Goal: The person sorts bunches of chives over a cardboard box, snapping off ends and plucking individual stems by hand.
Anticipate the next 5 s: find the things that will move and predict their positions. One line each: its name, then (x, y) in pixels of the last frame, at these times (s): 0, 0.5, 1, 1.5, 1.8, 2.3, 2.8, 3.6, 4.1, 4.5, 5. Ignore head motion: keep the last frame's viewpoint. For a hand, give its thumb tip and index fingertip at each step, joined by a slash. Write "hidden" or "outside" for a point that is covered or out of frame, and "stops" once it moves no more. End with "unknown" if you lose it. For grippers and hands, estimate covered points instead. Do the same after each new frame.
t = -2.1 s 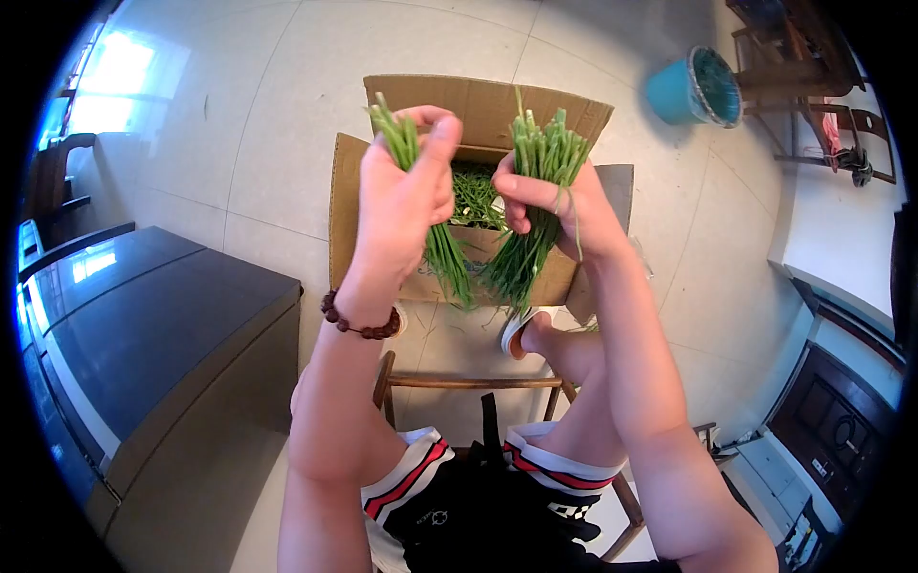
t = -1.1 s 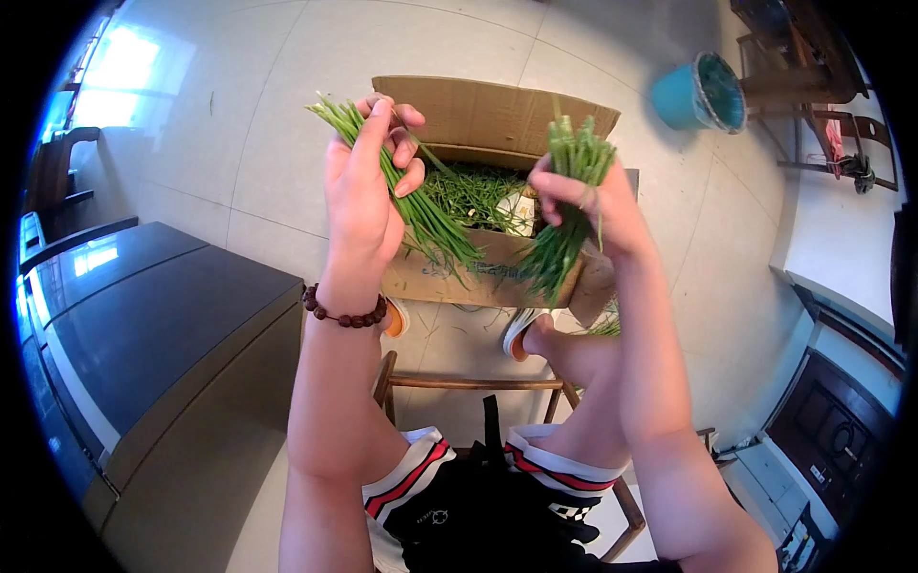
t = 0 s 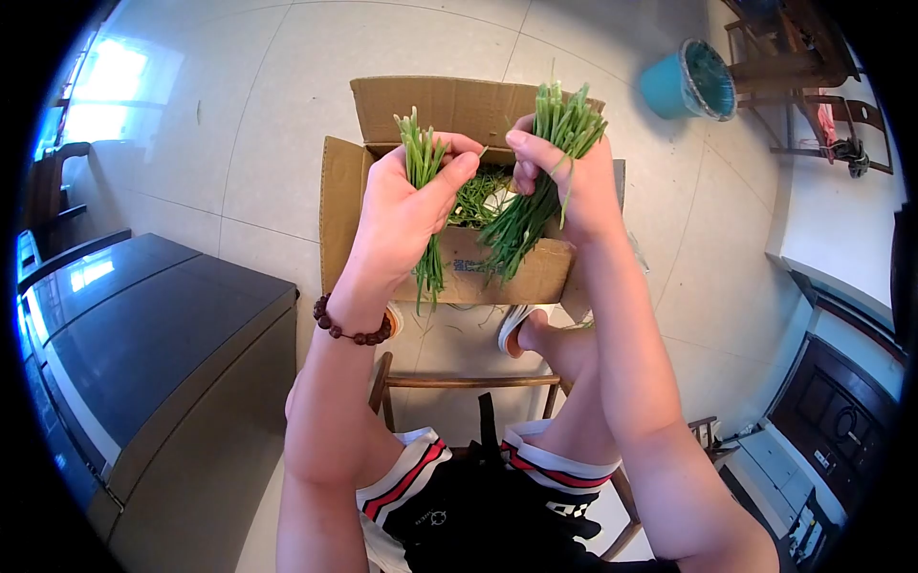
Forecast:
bunch of green chives: (426, 201) (425, 214) (407, 220) (419, 551) outside outside outside outside outside outside (375, 287)
bunch of green chives: (548, 179) (532, 183) (591, 152) (651, 566) outside outside outside outside outside outside (558, 305)
left hand: (471, 155)/(476, 153) (456, 154)/(467, 156) (410, 123)/(406, 176) (336, 534)/(367, 537) outside outside outside outside outside outside (415, 221)/(417, 223)
right hand: (515, 137)/(518, 139) (490, 156)/(493, 155) (573, 99)/(574, 111) outside/(660, 558) outside outside outside outside outside outside (501, 262)/(528, 257)

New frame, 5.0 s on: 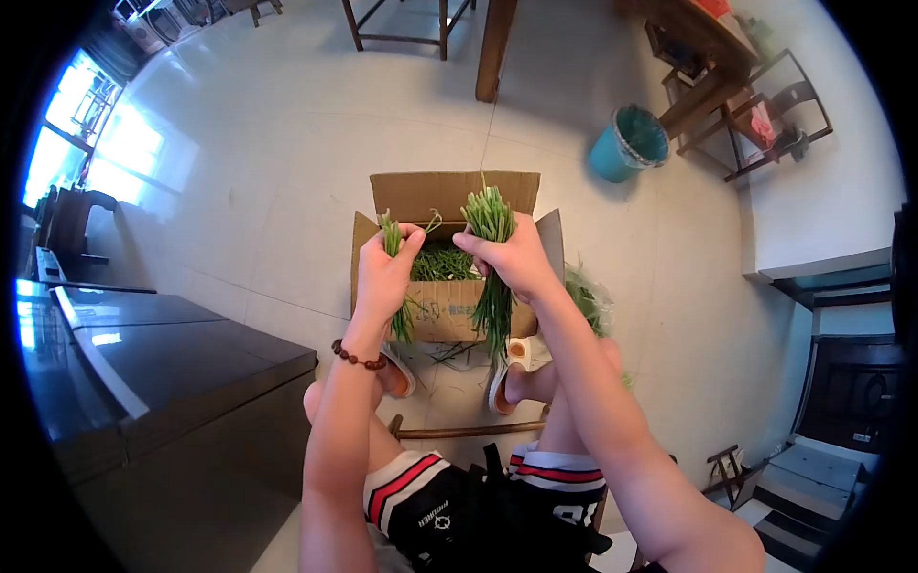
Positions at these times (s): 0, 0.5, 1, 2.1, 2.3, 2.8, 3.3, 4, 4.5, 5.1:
bunch of green chives: (396, 272) (410, 237) (412, 232) (420, 224) (423, 231) (398, 231) (387, 233) (394, 227) (406, 224) (401, 225)
bunch of green chives: (493, 262) (477, 221) (465, 232) (477, 232) (474, 236) (454, 229) (435, 237) (458, 224) stops
left hand: (417, 232)/(419, 237) (432, 209)/(435, 212) (440, 205)/(435, 200) (438, 211)/(435, 203) (443, 221)/(441, 211) (415, 199)/(417, 195) (402, 192)/(411, 196) (416, 197)/(420, 193) (435, 205)/(439, 203) (416, 189)/(421, 189)
right hand: (459, 240)/(473, 239) (451, 205)/(458, 207) (436, 222)/(440, 223) (457, 232)/(468, 223) (451, 235)/(461, 223) (433, 224)/(437, 210) (417, 251)/(420, 236) (434, 222)/(438, 219) (440, 226)/(436, 222) (444, 206)/(443, 210)

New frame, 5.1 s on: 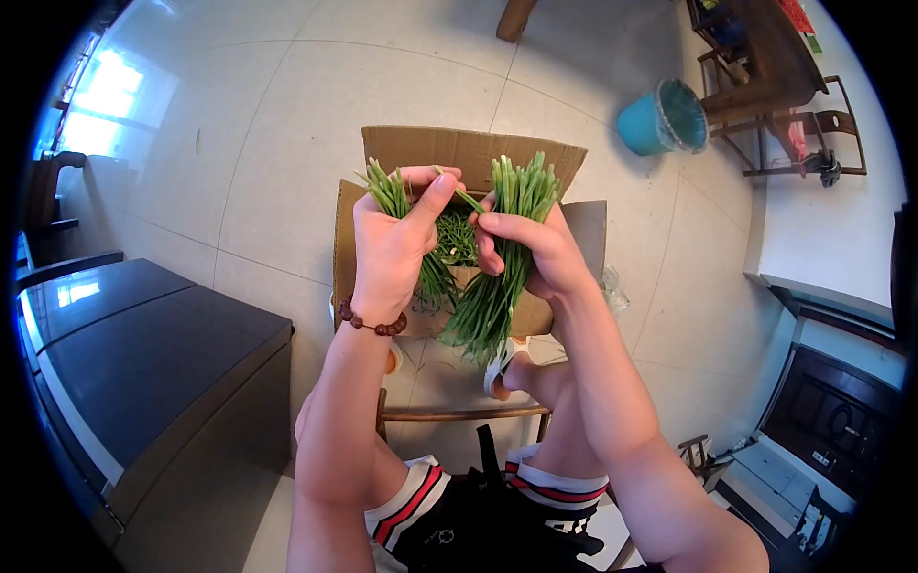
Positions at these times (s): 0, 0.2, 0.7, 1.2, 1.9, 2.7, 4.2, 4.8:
bunch of green chives: (413, 233) (417, 233) (410, 236) (367, 228) (418, 242) (411, 231) (353, 235) (395, 241)
bunch of green chives: (509, 248) (508, 247) (501, 244) (491, 246) (495, 254) (505, 254) (509, 253) (484, 258)
left hand: (441, 177)/(448, 175) (465, 194)/(469, 195) (443, 179)/(444, 184) (319, 152)/(341, 201) (462, 193)/(466, 195) (432, 169)/(436, 171) (357, 171)/(371, 179) (427, 187)/(432, 191)
right hand: (489, 216)/(483, 216) (487, 211)/(482, 214) (472, 213)/(469, 218) (454, 231)/(461, 235) (473, 234)/(469, 230) (479, 236)/(468, 229) (485, 233)/(478, 230) (458, 243)/(455, 236)

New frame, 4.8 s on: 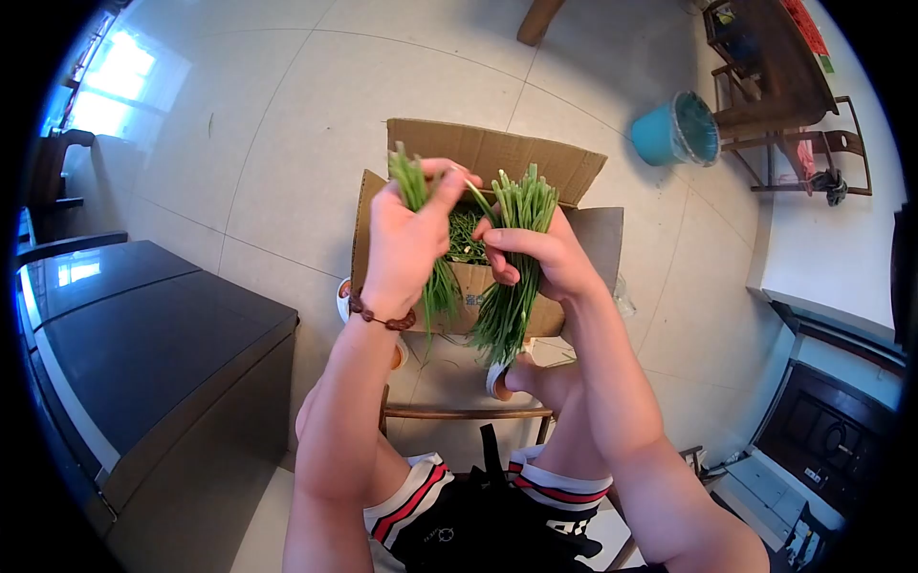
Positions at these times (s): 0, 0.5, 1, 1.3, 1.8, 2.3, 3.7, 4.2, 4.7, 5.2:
bunch of green chives: (426, 233) (424, 230) (401, 210) (350, 227) (428, 231) (427, 235) (391, 215) (462, 241) (467, 238) (433, 218)
bunch of green chives: (516, 255) (509, 258) (493, 269) (541, 249) (515, 261) (518, 261) (529, 264) (539, 255) stops
left hand: (463, 182)/(465, 186) (443, 162)/(457, 159) (380, 148)/(400, 164) (306, 152)/(318, 171) (480, 189)/(481, 191) (444, 165)/(450, 177) (355, 145)/(366, 144) (497, 193)/(495, 189) (490, 177)/(496, 188) (398, 144)/(432, 163)
right hand: (492, 239)/(488, 232) (482, 241)/(481, 238) (455, 268)/(460, 263) (513, 232)/(511, 231) (497, 245)/(485, 242) (499, 241)/(482, 235) (500, 248)/(497, 243) (516, 232)/(515, 230) (521, 224)/(520, 228) (515, 239)/(515, 244)

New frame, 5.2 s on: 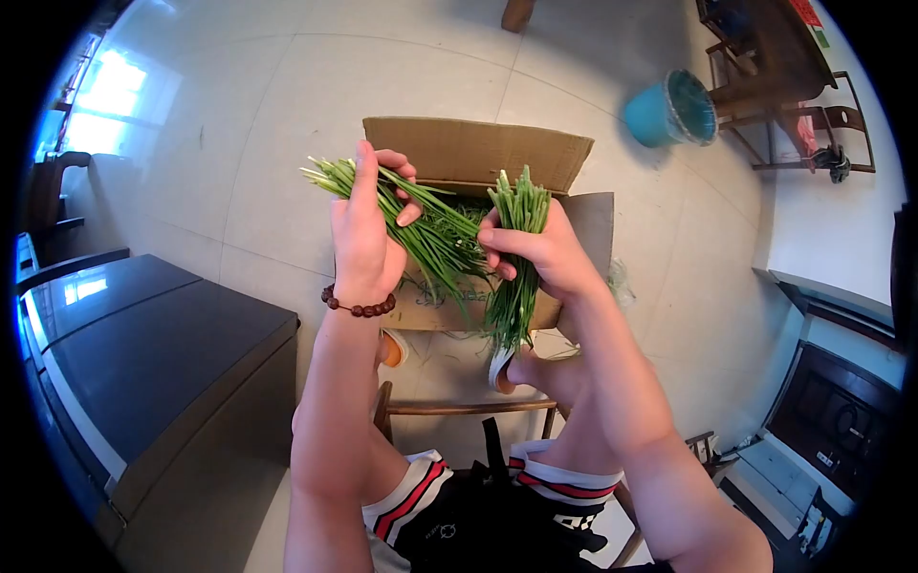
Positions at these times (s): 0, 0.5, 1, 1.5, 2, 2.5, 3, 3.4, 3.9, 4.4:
bunch of green chives: (399, 218) (344, 220) (385, 227) (375, 232) (427, 231) (439, 227) (428, 228) (358, 215) (400, 233) (405, 235)
bunch of green chives: (518, 252) (539, 241) (560, 226) (551, 228) (513, 235) (518, 236) (510, 236) (506, 240) (492, 238) (489, 238)
left hand: (357, 146)/(395, 162) (281, 158)/(310, 184) (345, 156)/(386, 171) (315, 160)/(354, 173) (362, 146)/(403, 167) (475, 177)/(477, 181) (441, 164)/(460, 172) (273, 155)/(297, 167) (457, 202)/(448, 202) (450, 186)/(448, 182)
right hand: (486, 234)/(487, 239) (507, 218)/(511, 222) (537, 197)/(540, 198) (525, 199)/(530, 200) (471, 231)/(475, 231) (481, 217)/(489, 220) (472, 215)/(476, 219) (471, 223)/(472, 226) (454, 220)/(461, 224) (450, 222)/(457, 223)

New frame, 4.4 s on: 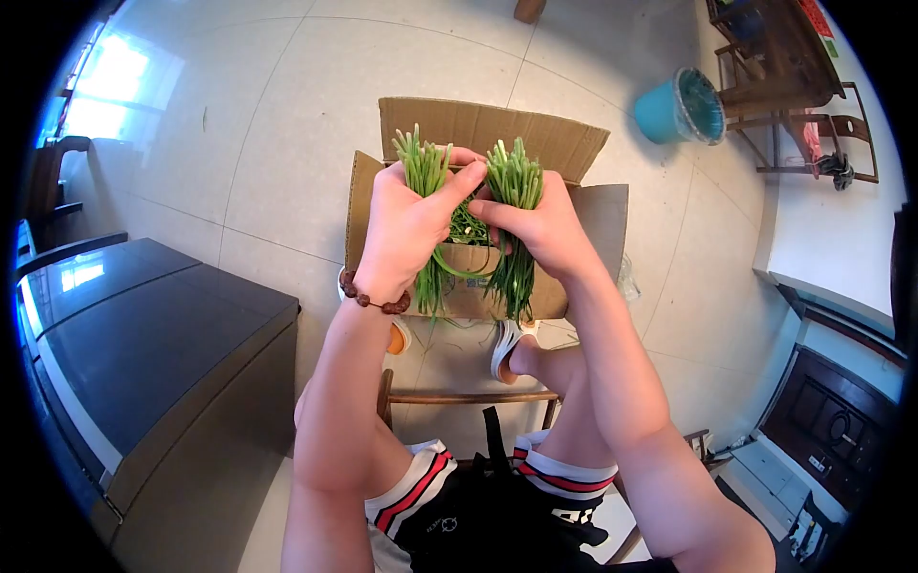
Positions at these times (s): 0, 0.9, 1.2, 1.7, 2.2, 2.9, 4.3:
bunch of green chives: (427, 215) (375, 197) (389, 207) (448, 211) (449, 213) (423, 213) (439, 192)
bunch of green chives: (515, 222) (577, 211) (582, 213) (548, 221) (552, 219) (554, 214) (533, 220)
left hand: (477, 166)/(474, 163) (339, 121)/(352, 129) (404, 136)/(404, 137) (478, 151)/(484, 156) (485, 161)/(489, 163) (446, 155)/(459, 158) (478, 162)/(469, 166)
right hand: (476, 203)/(482, 205) (551, 176)/(556, 181) (560, 180)/(565, 186) (514, 206)/(524, 212) (520, 191)/(522, 198) (530, 169)/(521, 176) (497, 192)/(494, 196)

